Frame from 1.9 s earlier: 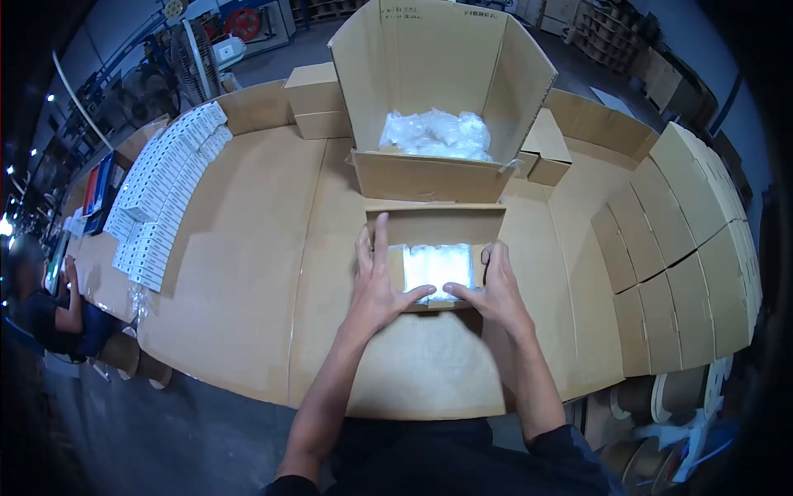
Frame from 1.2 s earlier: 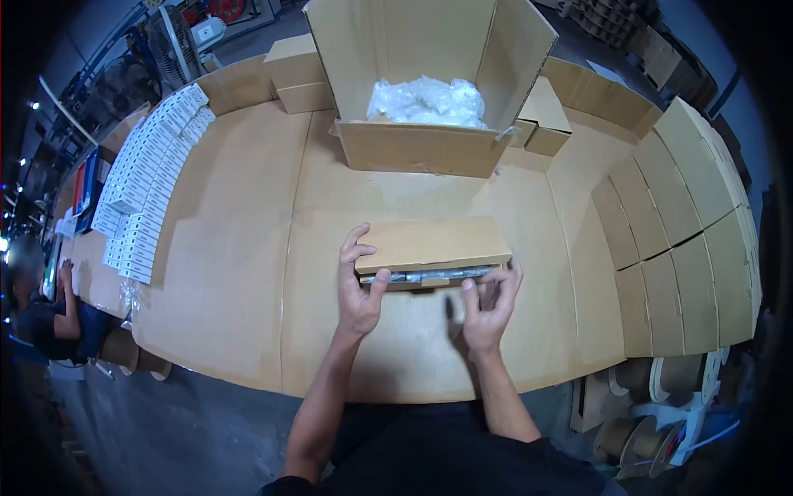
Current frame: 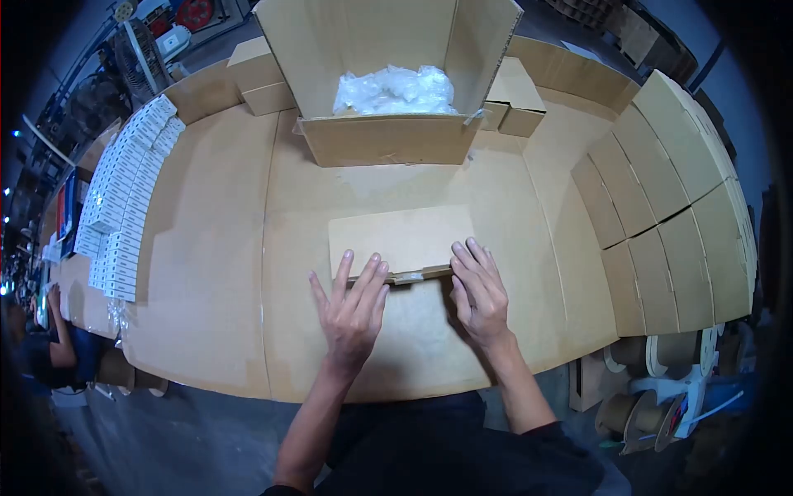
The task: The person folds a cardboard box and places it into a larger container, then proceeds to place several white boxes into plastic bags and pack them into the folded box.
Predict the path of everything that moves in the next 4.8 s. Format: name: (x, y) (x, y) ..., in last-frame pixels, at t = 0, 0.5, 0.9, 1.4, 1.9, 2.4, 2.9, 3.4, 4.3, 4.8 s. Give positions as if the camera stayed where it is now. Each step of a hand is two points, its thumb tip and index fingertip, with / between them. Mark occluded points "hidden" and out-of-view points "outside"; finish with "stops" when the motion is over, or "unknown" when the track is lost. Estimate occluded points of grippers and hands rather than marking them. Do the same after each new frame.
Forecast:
small brown cardboard box: (400, 246) (399, 238) (400, 238) (400, 239) (400, 237) (400, 233) (496, 207) (604, 282) (611, 296) (613, 295)
left hand: (380, 291)/(384, 267) (383, 281)/(385, 270) (389, 274)/(380, 271) (388, 270)/(384, 276) (387, 275)/(378, 252) (381, 263)/(364, 241) (443, 190)/(442, 177) (596, 243)/(595, 232) (593, 242)/(582, 246) (545, 84)/(522, 70)
right hand: (457, 277)/(453, 261) (412, 278)/(414, 273) (414, 274)/(420, 271) (417, 269)/(424, 276) (410, 275)/(423, 256) (418, 265)/(429, 241) (548, 249)/(560, 231) (620, 333)/(632, 329) (626, 340)/(626, 346) (535, 133)/(563, 127)

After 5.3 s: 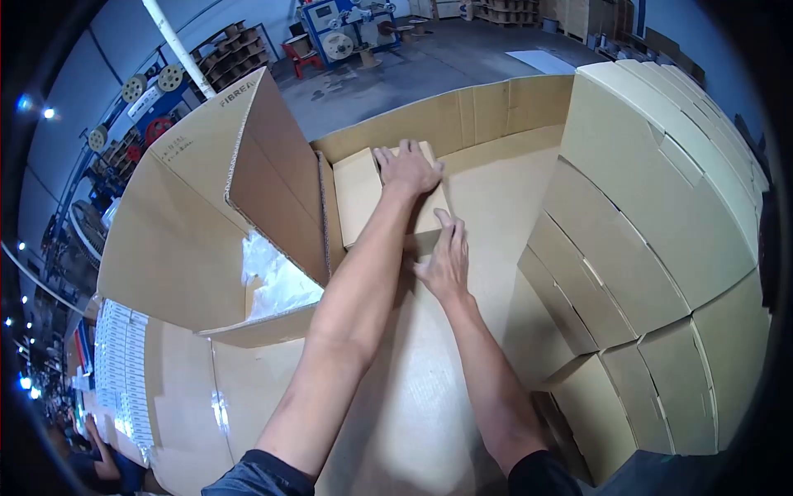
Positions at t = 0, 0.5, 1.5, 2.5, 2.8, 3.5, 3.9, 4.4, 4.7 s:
small brown cardboard box: (419, 201) (447, 258) (308, 431) (282, 370) (282, 361) (287, 351) stops
left hand: (441, 165)/(410, 141) (478, 234)/(453, 190) (244, 410)/(239, 403) (242, 382)/(219, 373) (227, 368)/(227, 370) (246, 376)/(224, 366) (205, 430)/(210, 439) (175, 438)/(163, 431) (142, 425)/(130, 417)
right hand: (411, 262)/(438, 212) (456, 319)/(492, 272) (337, 479)/(343, 414) (303, 381)/(296, 338) (324, 355)/(325, 333) (335, 338)/(355, 311) (253, 390)/(267, 405) (182, 435)/(159, 405) (153, 421)/(131, 402)

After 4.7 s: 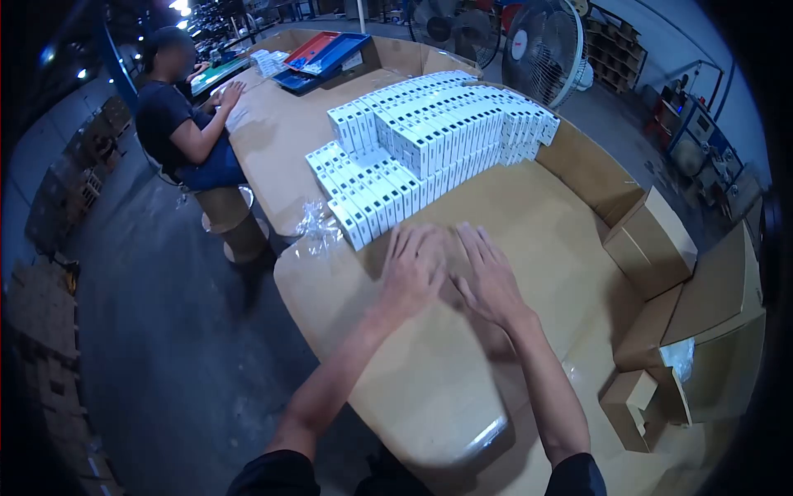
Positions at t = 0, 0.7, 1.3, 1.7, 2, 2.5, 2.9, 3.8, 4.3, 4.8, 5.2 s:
flat white box with logo: (399, 143) (408, 143) (470, 194) (672, 370) (728, 387) (730, 374) (728, 345) hidden hidden outside (616, 495)
clear plastic bag: hidden hidden hidden hidden hidden (687, 335) (714, 326) (737, 342) (713, 400) (595, 493) (575, 487)
left hand: (440, 263)/(442, 238) (397, 160)/(412, 140) (444, 221)/(448, 206) (619, 382)/(643, 379) (705, 352)/(710, 347) (691, 329)/(695, 324) (720, 315)/(715, 310) (704, 299)/(711, 263) (721, 389)/(719, 380) (602, 475)/(587, 478) (576, 461)/(569, 457)
right hand: (457, 277)/(465, 227) (444, 166)/(438, 115) (499, 214)/(509, 179) (651, 377)/(647, 366) (715, 393)/(715, 383) (714, 376)/(721, 361) (718, 337)/(719, 335) (742, 360)/(735, 357) (705, 440)/(698, 430) outside outside/(590, 492)

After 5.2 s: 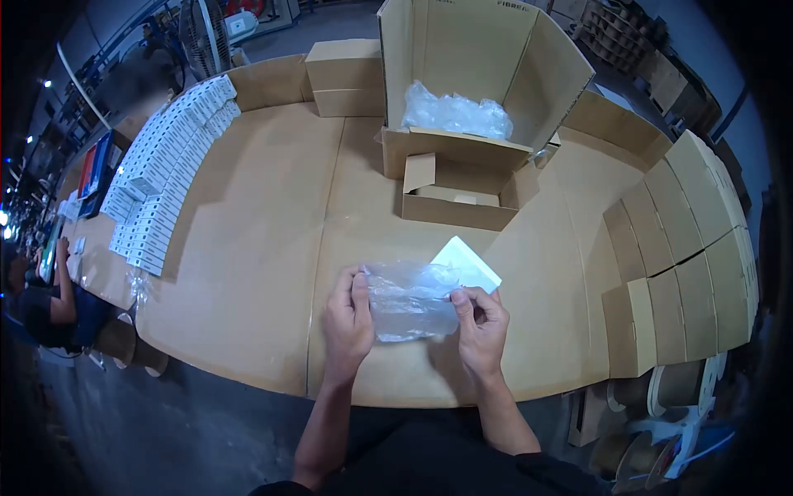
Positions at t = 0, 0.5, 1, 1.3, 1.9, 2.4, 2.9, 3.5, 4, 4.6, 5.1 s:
flat white box with logo: (465, 273) (459, 277) (463, 276) (454, 293) (463, 290) (494, 234) (442, 263) (427, 275) (414, 267) (421, 279) (427, 287)
clear plastic bag: (410, 301) (419, 305) (424, 306) (424, 306) (422, 287) (426, 308) (415, 309) (424, 311) (413, 297) (420, 277) (427, 287)
left hand: (364, 277)/(371, 280) (406, 296)/(401, 284) (415, 305)/(414, 297) (406, 278)/(399, 269) (430, 312)/(409, 274) (422, 332)/(402, 298) (415, 320)/(395, 293) (402, 300)/(407, 283) (375, 278)/(394, 269) (374, 270)/(388, 250) (406, 278)/(418, 277)
right hand: (452, 294)/(448, 294) (450, 298)/(447, 299) (451, 297)/(451, 298) (442, 314)/(445, 314) (448, 314)/(453, 309) (520, 247)/(538, 242) (466, 259)/(486, 247) (438, 257)/(447, 247) (444, 280)/(445, 275) (443, 285)/(450, 253) (443, 289)/(440, 282)

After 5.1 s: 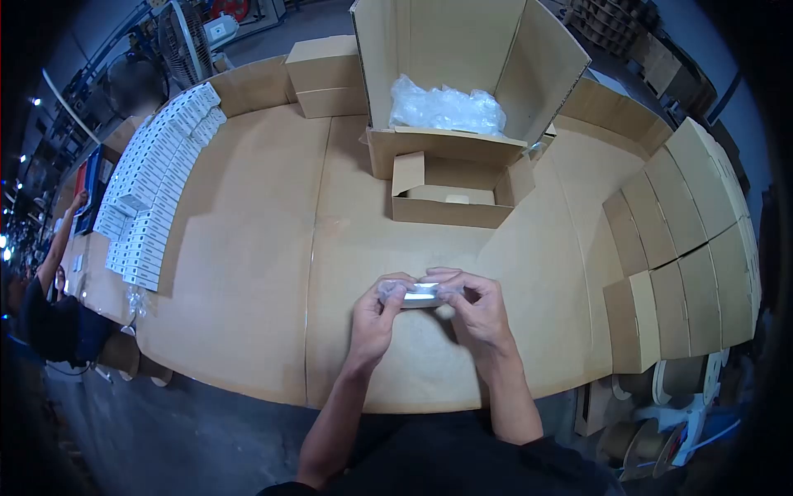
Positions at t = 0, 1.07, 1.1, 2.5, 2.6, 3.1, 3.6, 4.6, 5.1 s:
flat white box with logo: (420, 295) (422, 295) (422, 295) (506, 184) stops
clear plastic bag: (420, 295) (422, 297) (422, 297) (506, 184) stops
left hand: (398, 286)/(411, 284) (406, 301)/(408, 277) (407, 303)/(409, 281) (415, 230)/(399, 195) (415, 231)/(401, 195) (398, 248)/(393, 211) (228, 267)/(221, 261) (127, 212)/(118, 192) (140, 223)/(131, 209)
right hand: (437, 295)/(433, 289) (441, 302)/(443, 279) (442, 301)/(444, 278) (507, 191)/(515, 193) (507, 194)/(512, 199) (502, 208)/(513, 188) (259, 231)/(274, 225) (150, 193)/(136, 179) (147, 193)/(150, 170)

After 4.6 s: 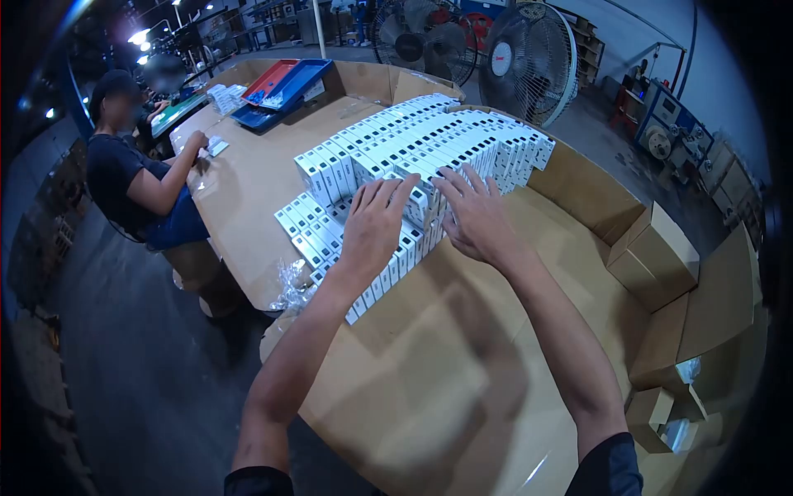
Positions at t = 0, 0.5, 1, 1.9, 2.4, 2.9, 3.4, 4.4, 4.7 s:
flat white box with logo: (410, 198) (515, 270) (720, 415) hidden hidden hidden outside outside (656, 495)
clear plastic bag: hidden hidden hidden (711, 326) (724, 400) outside outside outside outside
left hand: (400, 213)/(415, 179) (463, 286)/(479, 268) (678, 421)/(689, 412) (710, 325)/(708, 313) (723, 395)/(716, 393) (651, 485)/(645, 484) (631, 482)/(629, 470) (615, 484)/(601, 492) outside/(630, 483)
right hand: (448, 219)/(439, 181) (525, 275)/(524, 230) (691, 419)/(687, 419) (726, 372)/(730, 359) unknown

